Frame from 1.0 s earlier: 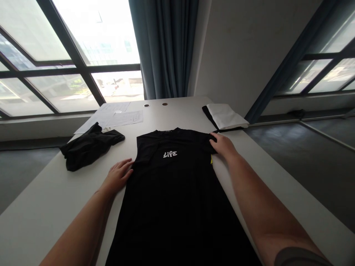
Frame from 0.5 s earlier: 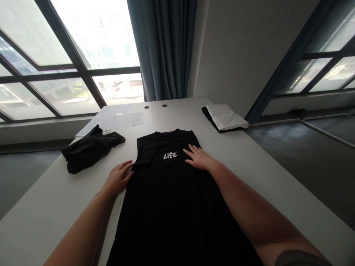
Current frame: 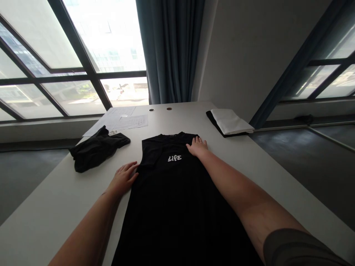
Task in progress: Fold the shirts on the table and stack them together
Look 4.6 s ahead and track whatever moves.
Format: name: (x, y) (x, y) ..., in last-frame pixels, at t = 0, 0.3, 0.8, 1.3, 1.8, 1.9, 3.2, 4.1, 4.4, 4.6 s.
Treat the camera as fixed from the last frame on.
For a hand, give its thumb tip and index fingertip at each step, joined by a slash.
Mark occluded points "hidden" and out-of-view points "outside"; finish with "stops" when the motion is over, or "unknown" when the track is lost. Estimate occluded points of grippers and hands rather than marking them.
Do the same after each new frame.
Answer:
left hand: (137, 173)/(139, 166) (141, 166)/(142, 158) (159, 142)/(153, 138) (161, 142)/(159, 135) (158, 157)/(154, 147) (154, 168)/(151, 156) (149, 213)/(149, 199) (163, 183)/(163, 171) (162, 192)/(162, 177) (154, 210)/(157, 191)

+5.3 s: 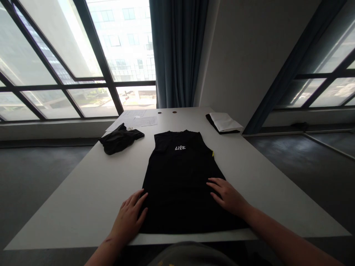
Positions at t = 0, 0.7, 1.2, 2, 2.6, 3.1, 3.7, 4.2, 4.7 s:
black T-shirt with white and yellow print: (183, 177) (179, 181) (180, 181) (190, 176) (188, 176) (189, 180) (187, 175) stops
left hand: (144, 207)/(147, 194) (140, 204)/(143, 205) (137, 222)/(144, 215) (177, 215)/(184, 203) (175, 198)/(179, 181) (171, 204)/(173, 187) (175, 207)/(175, 201) (154, 197)/(155, 199) (168, 207)/(166, 208)
right hand: (211, 192)/(205, 183) (154, 141)/(156, 138) (155, 137)/(154, 136) (178, 134)/(179, 129) (177, 138)/(178, 134) (181, 136)/(183, 133) (179, 136)/(179, 135) (173, 131)/(173, 128) (175, 136)/(176, 132)

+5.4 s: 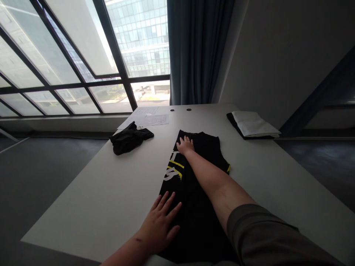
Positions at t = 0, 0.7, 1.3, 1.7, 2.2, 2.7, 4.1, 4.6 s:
black T-shirt with white and yellow print: (194, 186) (199, 191) (202, 189) (191, 188) (186, 186) (187, 187) (194, 184) (194, 184)
left hand: (176, 227)/(183, 204) (241, 261)/(253, 257) (235, 257)/(240, 256) (200, 256)/(206, 258) outside/(185, 257) (187, 260)/(189, 256) (208, 250)/(203, 245) (208, 259)/(209, 257)
right hand: (177, 143)/(181, 138) (230, 151)/(222, 151) (215, 136)/(213, 139) (203, 127)/(202, 132) (193, 142)/(194, 136) (203, 163)/(202, 154) (234, 208)/(227, 204) (235, 221)/(223, 216)

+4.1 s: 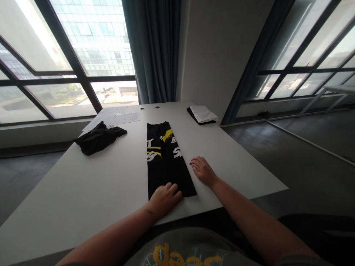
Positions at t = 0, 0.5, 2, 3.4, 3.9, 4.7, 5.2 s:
left hand: (180, 197)/(177, 197) (181, 202)/(182, 202) (148, 195)/(157, 189) (152, 168)/(151, 168) (152, 166)/(151, 161) (159, 173)/(162, 164) (153, 149)/(153, 144)
right hand: (194, 166)/(189, 165) (194, 173)/(187, 173) (193, 187)/(183, 184) (183, 161)/(184, 164) (183, 161)/(182, 157) (183, 175)/(180, 163) (180, 151)/(177, 146)

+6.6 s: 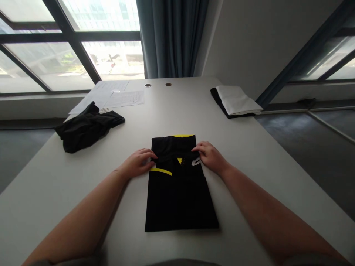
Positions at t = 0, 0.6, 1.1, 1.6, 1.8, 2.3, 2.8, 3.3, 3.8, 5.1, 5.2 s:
left hand: (152, 162)/(157, 160) (169, 145)/(170, 135) (149, 140)/(154, 138) (150, 139)/(154, 139) (149, 138)/(153, 138) (174, 153)/(177, 142) (157, 150)/(157, 139) (156, 232)/(165, 216) (148, 214)/(161, 207) (175, 164)/(174, 154) (176, 166)/(174, 156)
right hand: (200, 153)/(191, 151) (181, 146)/(184, 134) (194, 142)/(189, 137) (193, 143)/(191, 138) (193, 143)/(191, 140) (183, 150)/(179, 138) (191, 151)/(189, 140) (202, 228)/(191, 216) (218, 214)/(199, 206) (183, 169)/(184, 157) (183, 170)/(184, 157)

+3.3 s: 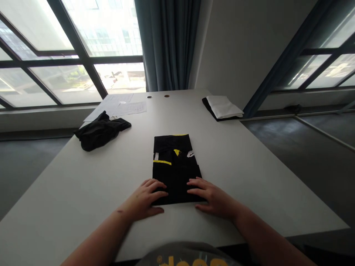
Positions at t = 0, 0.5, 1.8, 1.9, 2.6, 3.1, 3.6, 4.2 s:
black T-shirt with white and yellow print: (176, 167) (176, 166) (178, 166) (178, 167) (179, 167) (180, 168) (181, 171) (181, 176)
left hand: (161, 205)/(167, 193) (154, 191)/(164, 186) (174, 155)/(173, 147) (175, 157)/(173, 150) (172, 172)/(172, 159) (177, 182)/(185, 177) (184, 160)/(187, 153) (185, 158)/(183, 156)
right hand: (196, 200)/(188, 191) (209, 190)/(193, 184) (181, 160)/(181, 150) (180, 161)/(181, 151) (183, 158)/(183, 149) (189, 152)/(189, 152) (192, 152)/(191, 153) (192, 154)/(194, 151)

